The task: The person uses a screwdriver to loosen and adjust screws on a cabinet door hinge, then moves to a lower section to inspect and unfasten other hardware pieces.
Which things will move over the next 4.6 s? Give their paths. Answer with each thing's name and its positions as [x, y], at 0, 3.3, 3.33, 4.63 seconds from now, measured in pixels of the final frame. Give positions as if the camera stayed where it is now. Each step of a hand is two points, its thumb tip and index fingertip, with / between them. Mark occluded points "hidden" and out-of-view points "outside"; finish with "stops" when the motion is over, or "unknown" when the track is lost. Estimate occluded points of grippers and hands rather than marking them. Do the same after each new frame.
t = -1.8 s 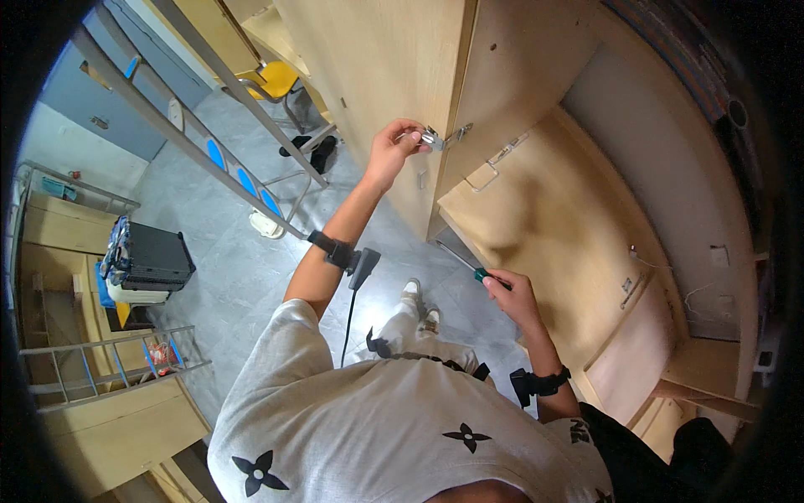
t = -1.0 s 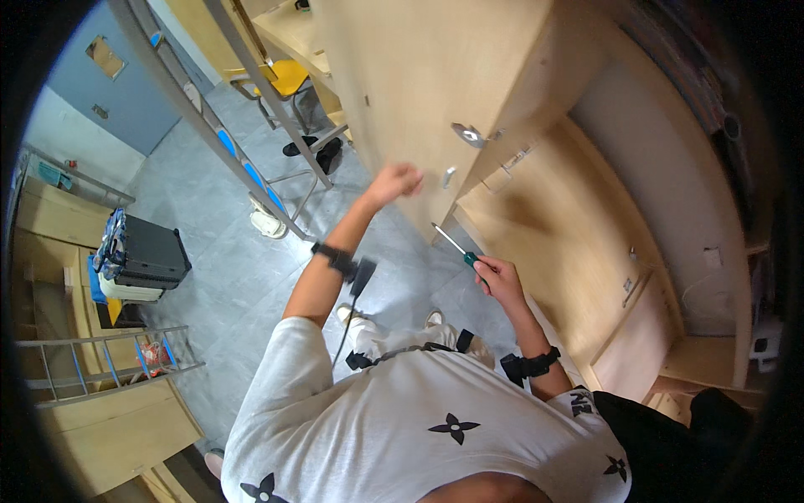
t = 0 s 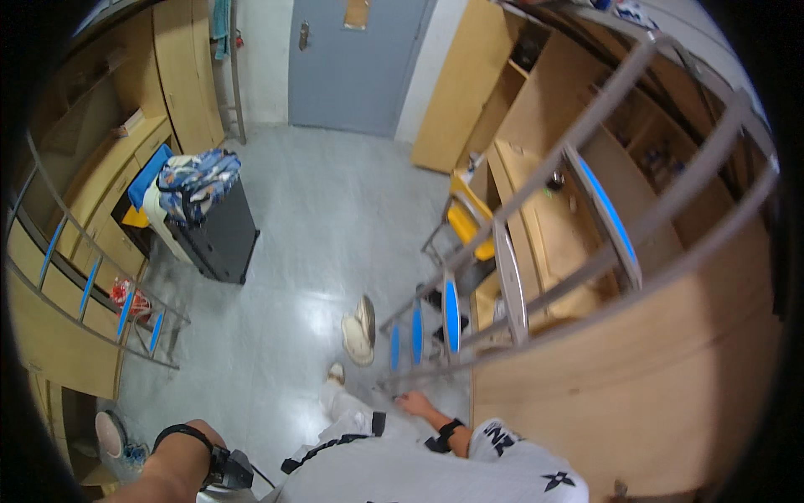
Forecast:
green-handled screwdriver: [397, 397] [545, 105] [540, 119] [534, 152]
right hand: [396, 399]/[403, 400] [547, 112]/[547, 114] [544, 127]/[544, 130] [512, 136]/[515, 137]

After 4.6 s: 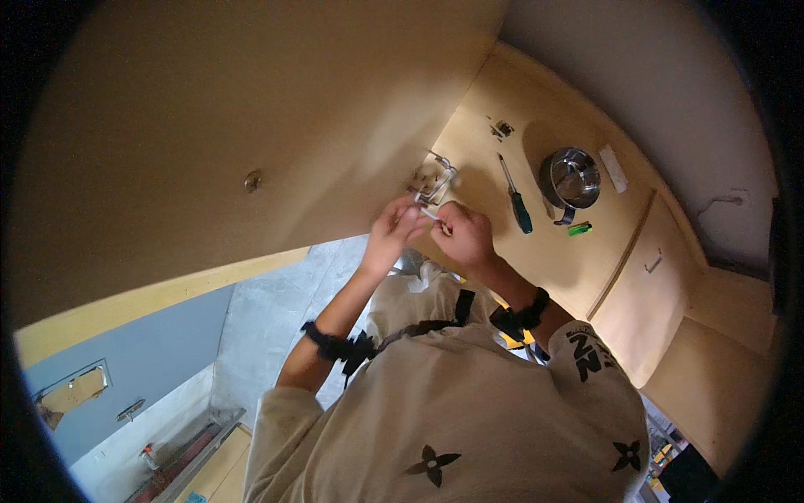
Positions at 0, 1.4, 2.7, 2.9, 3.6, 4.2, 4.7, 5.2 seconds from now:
silver U-shaped cabinet handle: [428, 213] [429, 250] [429, 238] [433, 237] [426, 239] [431, 244] [432, 247] [441, 245]
left hand: [406, 224]/[412, 219] [432, 231]/[430, 226] [421, 212]/[419, 212] [423, 213]/[420, 212] [415, 217]/[411, 216] [417, 221]/[421, 225] [422, 224]/[425, 226] [433, 219]/[426, 220]
right hand: [439, 217]/[448, 211] [443, 223]/[448, 233] [445, 252]/[443, 251] [444, 255]/[450, 256] [450, 257]/[450, 253] [455, 247]/[450, 245] [454, 255]/[448, 242] [478, 213]/[478, 208]

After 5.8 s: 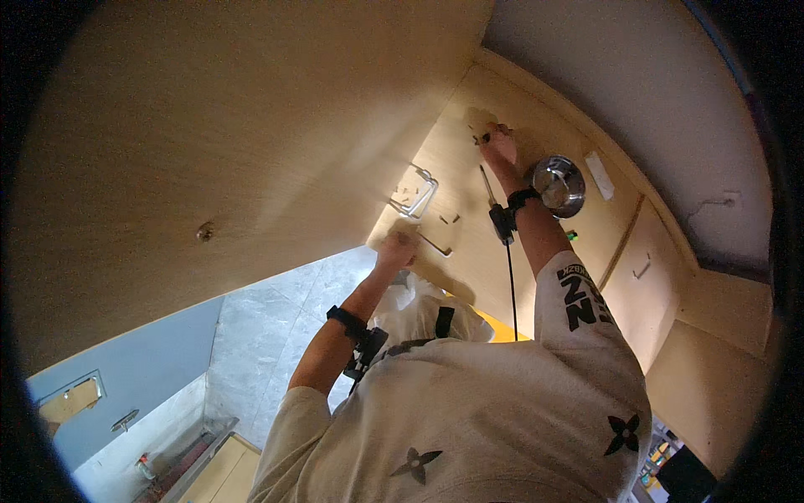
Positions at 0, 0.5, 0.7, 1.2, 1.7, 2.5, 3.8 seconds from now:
small metal hinge: [485, 137] [423, 211] [417, 225] [404, 237] [414, 246] [409, 235] [399, 248]
left hand: [416, 241]/[410, 246] [427, 219]/[423, 201] [420, 230]/[423, 220] [402, 239]/[405, 230] [409, 244]/[413, 236] [400, 240]/[406, 225] [390, 252]/[398, 241]
right hand: [485, 134]/[489, 122] [425, 208]/[426, 210] [446, 200]/[449, 200] [487, 144]/[491, 138] [481, 157]/[488, 152] [474, 156]/[479, 149] [471, 228]/[473, 224]

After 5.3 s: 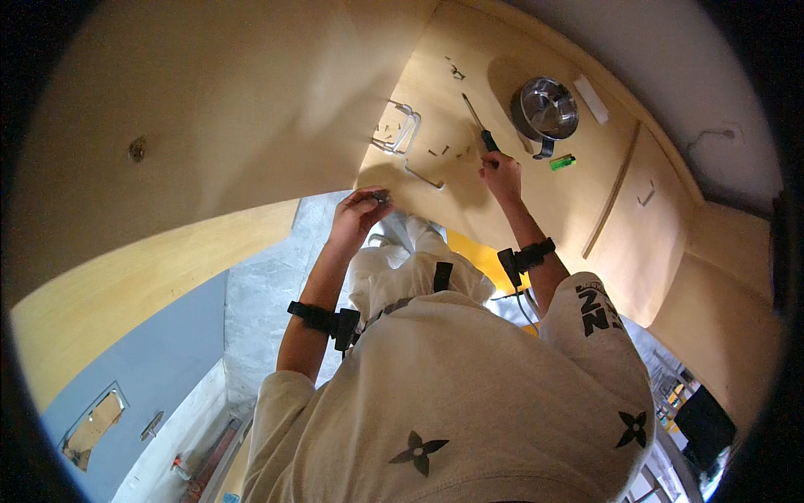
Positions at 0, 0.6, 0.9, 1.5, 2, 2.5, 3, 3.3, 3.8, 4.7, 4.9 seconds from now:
small metal hinge: [381, 199] [348, 238] [348, 236] [315, 268] [308, 275] [302, 290] [309, 282] [305, 280] [299, 281] [306, 286] [305, 286]
left hand: [374, 201]/[382, 189] [342, 245]/[347, 228] [342, 243]/[346, 226] [312, 273]/[313, 258] [305, 283]/[305, 269] [302, 299]/[301, 284] [305, 291]/[306, 275] [303, 290]/[301, 272] [291, 290]/[295, 272] [296, 293]/[304, 275] [296, 292]/[304, 274]
right hand: [488, 160]/[486, 157] [456, 142]/[457, 132] [467, 152]/[478, 150] [484, 171]/[490, 171] [492, 187]/[496, 194] [500, 187]/[498, 186] [497, 189]/[496, 183] [500, 185]/[499, 181] [500, 185]/[499, 183] [489, 187]/[489, 186] [489, 186]/[489, 185]

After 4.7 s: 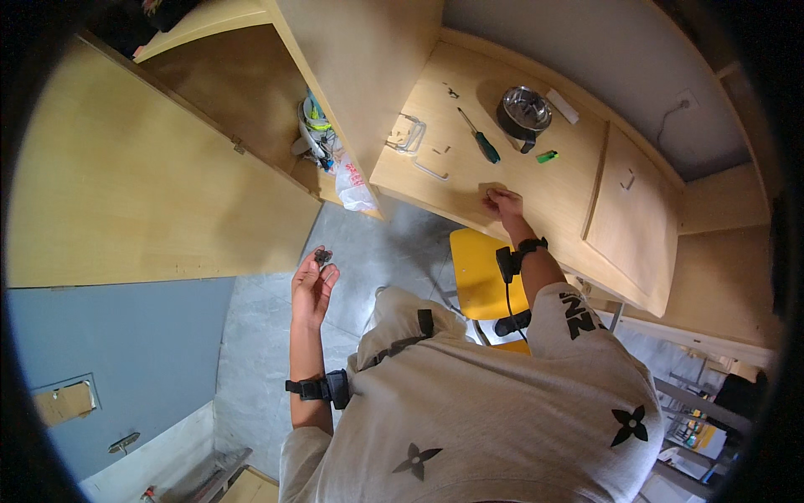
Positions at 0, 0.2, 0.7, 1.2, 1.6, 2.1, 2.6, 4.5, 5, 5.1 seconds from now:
green-handled screwdriver: [477, 133] [477, 133] [477, 133] [477, 133] [477, 133] [477, 133] [477, 133] [439, 214] [420, 224] [416, 227]
small metal hinge: [323, 258] [322, 257] [322, 260] [327, 265] [339, 264] [351, 254] [392, 228] [446, 132] stops
left hand: [313, 261]/[322, 248] [313, 259]/[322, 247] [315, 262]/[325, 250] [318, 264]/[333, 259] [330, 262]/[344, 261] [341, 252]/[354, 252] [400, 232]/[402, 225] [385, 187]/[390, 186] [373, 202]/[379, 203] [370, 203]/[375, 204]
right hand: [488, 190]/[488, 189] [488, 188]/[487, 189] [496, 190]/[496, 188] [496, 189]/[495, 187] [495, 193]/[493, 192] [492, 197]/[488, 195] [490, 198]/[488, 196] [452, 225]/[448, 221] [434, 235]/[429, 229] [431, 238]/[426, 232]

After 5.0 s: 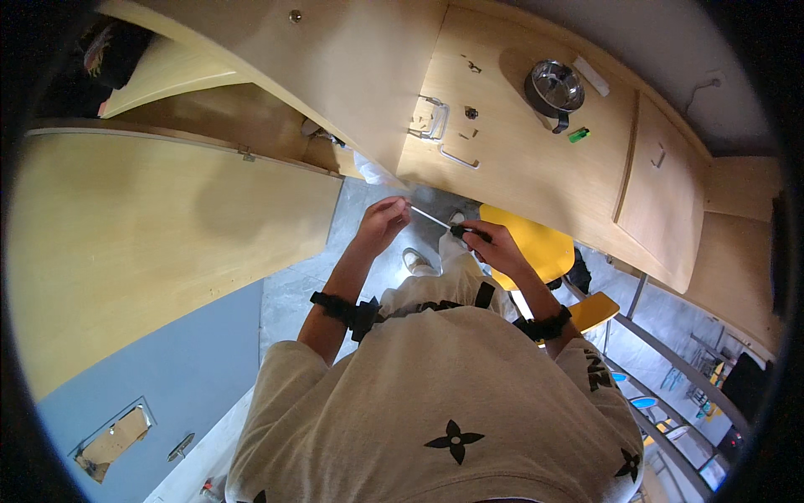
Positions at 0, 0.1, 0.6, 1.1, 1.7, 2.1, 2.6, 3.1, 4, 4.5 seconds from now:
green-handled screwdriver: [454, 230] [450, 233] [441, 237] [441, 232] [441, 235] [442, 235] [445, 238] [431, 234] [372, 306] [401, 309]
left hand: [401, 201]/[407, 200] [397, 201]/[403, 202] [391, 207]/[397, 208] [391, 202]/[397, 202] [392, 204]/[399, 204] [393, 204]/[400, 204] [393, 205]/[396, 205] [387, 197]/[391, 198] [336, 233]/[354, 228] [364, 235]/[382, 228]
right hand: [468, 235]/[462, 227] [464, 238]/[458, 230] [455, 245]/[453, 231] [455, 242]/[453, 227] [455, 241]/[451, 233] [455, 243]/[452, 234] [454, 243]/[454, 229] [451, 245]/[451, 225] [371, 296]/[353, 247] [393, 281]/[380, 237]

